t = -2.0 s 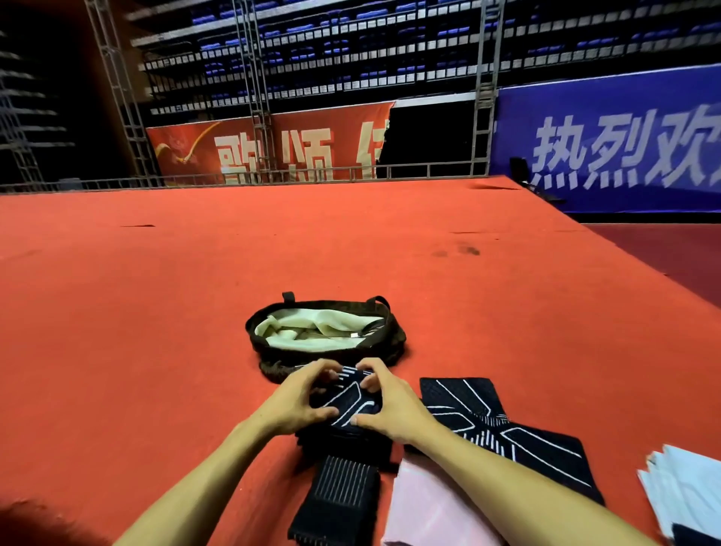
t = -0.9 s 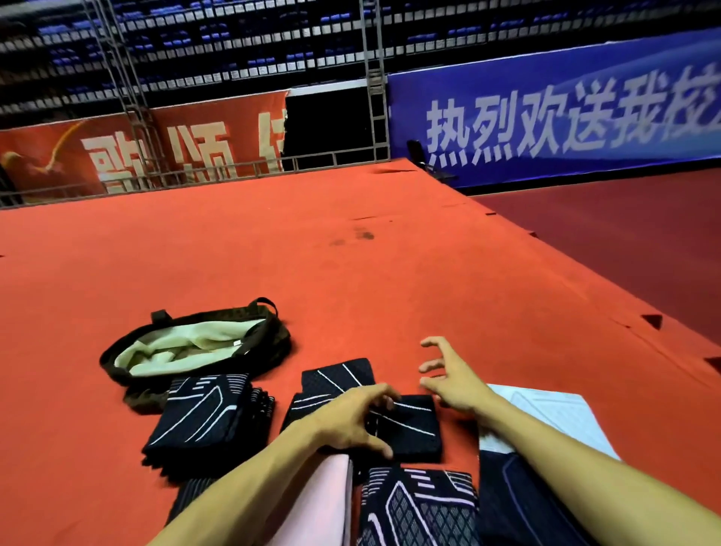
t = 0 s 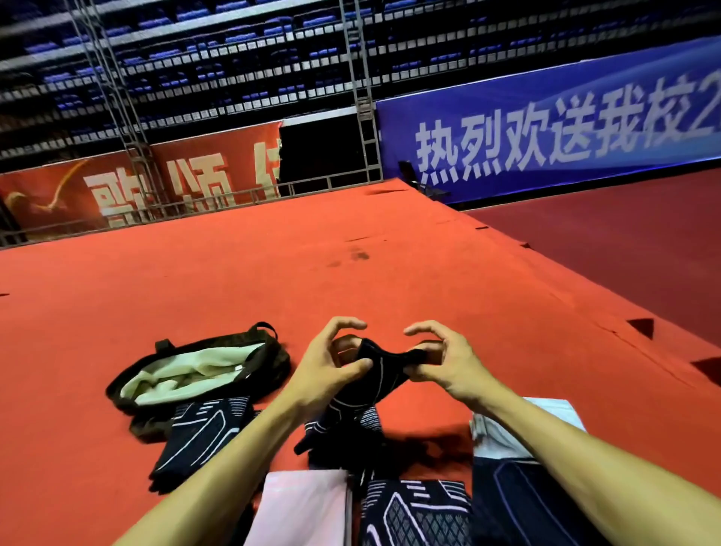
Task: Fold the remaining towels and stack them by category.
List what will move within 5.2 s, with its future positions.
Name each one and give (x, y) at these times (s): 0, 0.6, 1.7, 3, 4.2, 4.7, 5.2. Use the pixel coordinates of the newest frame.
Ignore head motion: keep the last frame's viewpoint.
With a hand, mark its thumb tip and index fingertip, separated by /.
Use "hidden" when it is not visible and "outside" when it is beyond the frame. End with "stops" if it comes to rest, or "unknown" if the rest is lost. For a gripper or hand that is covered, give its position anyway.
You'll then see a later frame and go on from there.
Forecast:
black sleeve with white line pattern: (360, 385) (337, 318) (361, 299) (381, 423) (393, 443) (347, 411) (201, 414)
left hand: (372, 368)/(368, 332) (329, 264)/(324, 242) (341, 310)/(340, 286) (352, 376)/(353, 348) (366, 431)/(360, 408) (325, 391)/(327, 379) (185, 414)/(192, 387)
right hand: (406, 373)/(405, 338) (375, 250)/(385, 223) (392, 310)/(395, 271) (388, 370)/(381, 331) (400, 420)/(386, 382) (366, 402)/(360, 374) (215, 407)/(217, 386)

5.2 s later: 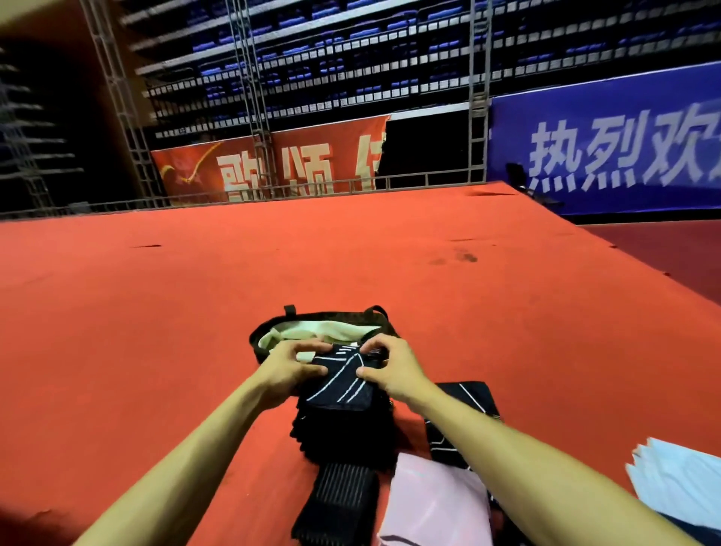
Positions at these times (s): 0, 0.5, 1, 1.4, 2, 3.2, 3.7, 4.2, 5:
black sleeve with white line pattern: (340, 378) (335, 398) (327, 395) stops
black sleeve with white line pattern: (465, 411) (465, 411) (465, 411) (483, 427) (492, 408) (522, 425) (524, 419) (574, 469) (549, 451)
left hand: (326, 374)/(334, 351) (314, 402)/(322, 374) (413, 369)/(416, 360) (436, 398)/(430, 380) (447, 355)/(447, 339) (464, 381)/(458, 370) (473, 378)/(470, 363) (504, 486)/(510, 478) (483, 417)/(478, 400)
right hand: (355, 374)/(360, 356) (347, 403)/(348, 376) (469, 374)/(475, 355) (475, 394)/(484, 367) (487, 367)/(495, 335) (517, 379)/(523, 359) (512, 375)/(516, 351) (589, 494)/(550, 443) (540, 424)/(533, 386)

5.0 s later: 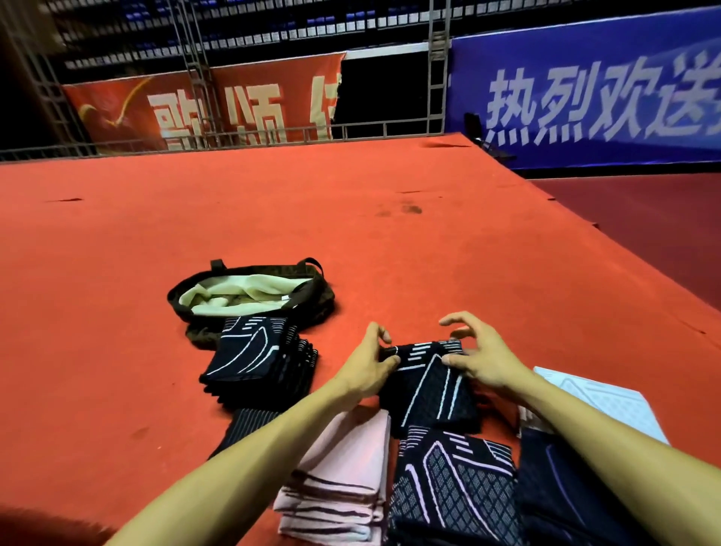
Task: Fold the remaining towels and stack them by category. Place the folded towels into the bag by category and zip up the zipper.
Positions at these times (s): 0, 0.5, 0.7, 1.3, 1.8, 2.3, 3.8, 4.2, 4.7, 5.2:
black sleeve with white line pattern: (428, 385) (262, 313) (245, 328) (245, 343) (251, 342) (255, 339) (246, 354) (259, 335) (257, 306) (205, 233)
stack of black white-lined sleeves: (259, 381) (259, 381) (259, 381) (241, 383) (248, 382) (251, 381) (247, 394) (256, 373) (255, 347) (210, 265)
left hand: (395, 359)/(390, 344) (237, 299)/(218, 288) (220, 317)/(213, 310) (230, 353)/(231, 318) (238, 361)/(242, 317) (237, 355)/(245, 317) (234, 377)/(244, 333) (249, 351)/(259, 302) (241, 320)/(252, 271) (192, 247)/(200, 214)
right hand: (446, 362)/(440, 328) (292, 302)/(293, 264) (267, 322)/(267, 290) (254, 365)/(273, 308) (258, 364)/(275, 310) (265, 358)/(283, 311) (255, 370)/(265, 319) (266, 357)/(284, 303) (267, 331)/(286, 280) (213, 250)/(225, 215)

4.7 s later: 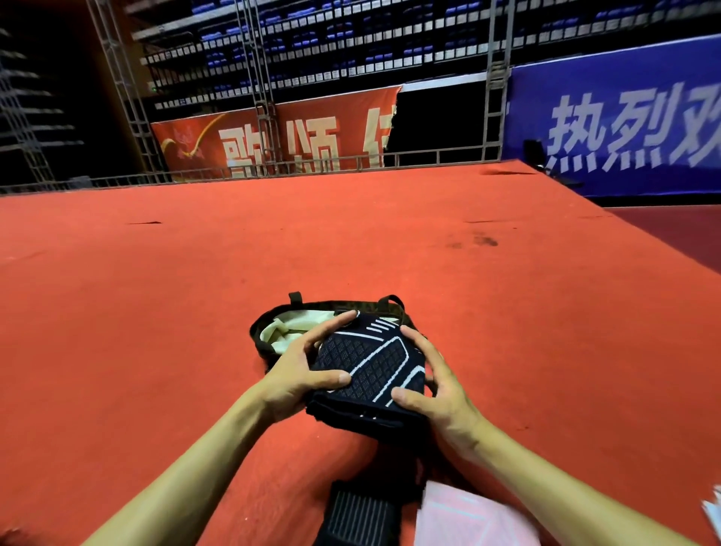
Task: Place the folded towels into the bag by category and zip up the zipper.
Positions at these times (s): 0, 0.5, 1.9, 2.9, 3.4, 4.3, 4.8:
black sleeve with white line pattern: (370, 364) (302, 271) (312, 327) stops
stack of black white-lined sleeves: (367, 414) (304, 305) (310, 358) stops
stack of small black ribbed bands: (360, 518) (360, 518) (360, 518) (360, 518) (360, 518) (356, 544) (355, 531)
left hand: (353, 381)/(359, 319) (291, 286)/(293, 248) (302, 341)/(304, 308) (310, 413)/(310, 373) (375, 538)/(379, 477) outside/(363, 516) outside/(358, 487)
right hand: (384, 397)/(397, 331) (310, 290)/(320, 251) (316, 347)/(327, 312) (362, 431)/(378, 359) outside/(460, 459) outside/(346, 484) outside/(341, 482)

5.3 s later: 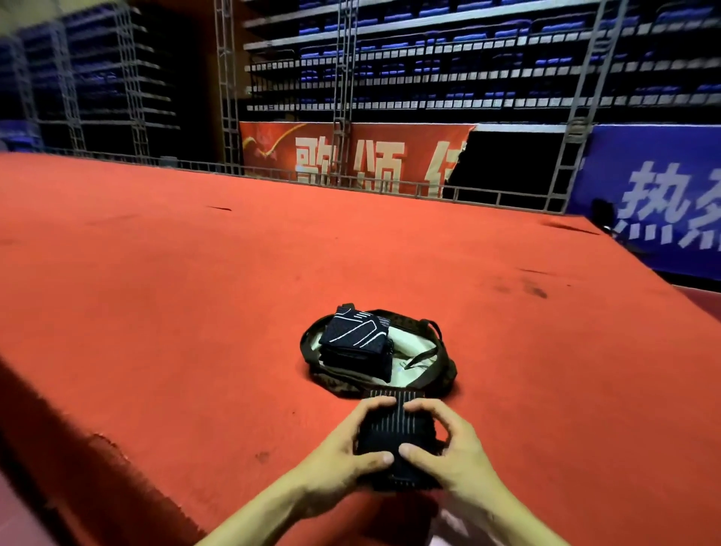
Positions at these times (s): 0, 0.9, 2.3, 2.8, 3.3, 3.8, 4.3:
stack of small black ribbed bands: (397, 437) (410, 349) (420, 357) (420, 357) (418, 358) stops
stack of folded pink sleeves: (456, 529) (456, 529) (456, 529) (456, 529) (456, 529) (456, 529) outside
left hand: (392, 466)/(397, 410) (401, 354)/(409, 324) (421, 365)/(418, 342) (417, 368)/(419, 344) (418, 366)/(420, 344) (431, 465)/(428, 439) outside/(459, 521)
right hand: (401, 456)/(403, 416) (408, 361)/(417, 339) (427, 372)/(424, 336) (431, 370)/(426, 341) (460, 376)/(452, 352) (511, 455)/(531, 411) outside/(500, 532)

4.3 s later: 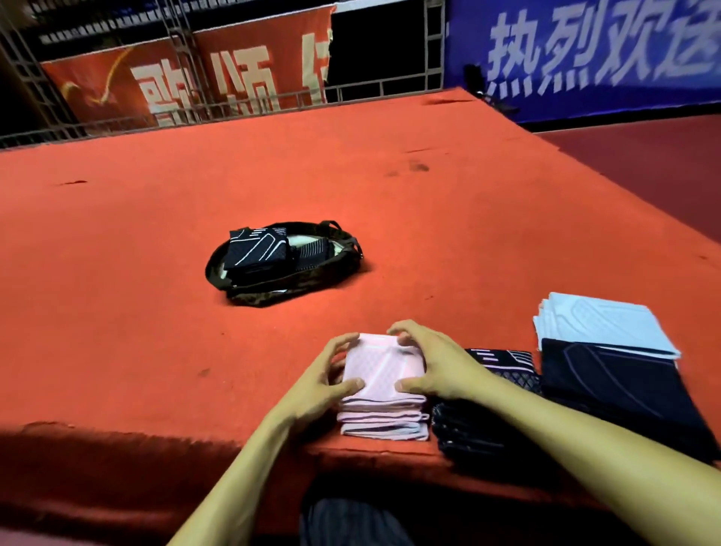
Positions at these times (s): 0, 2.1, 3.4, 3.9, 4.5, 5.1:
stack of folded pink sleeves: (383, 383) (330, 258) (317, 250) stops
left hand: (365, 387)/(361, 340) (318, 268)/(311, 229) (317, 256)/(321, 235) (320, 252)/(322, 232) (323, 250)/(321, 229) (304, 234)/(306, 220)
right hand: (395, 388)/(386, 332) (340, 265)/(334, 243) (333, 236)/(319, 209) (344, 238)/(323, 209) (335, 225)/(333, 186) (348, 220)/(349, 182)

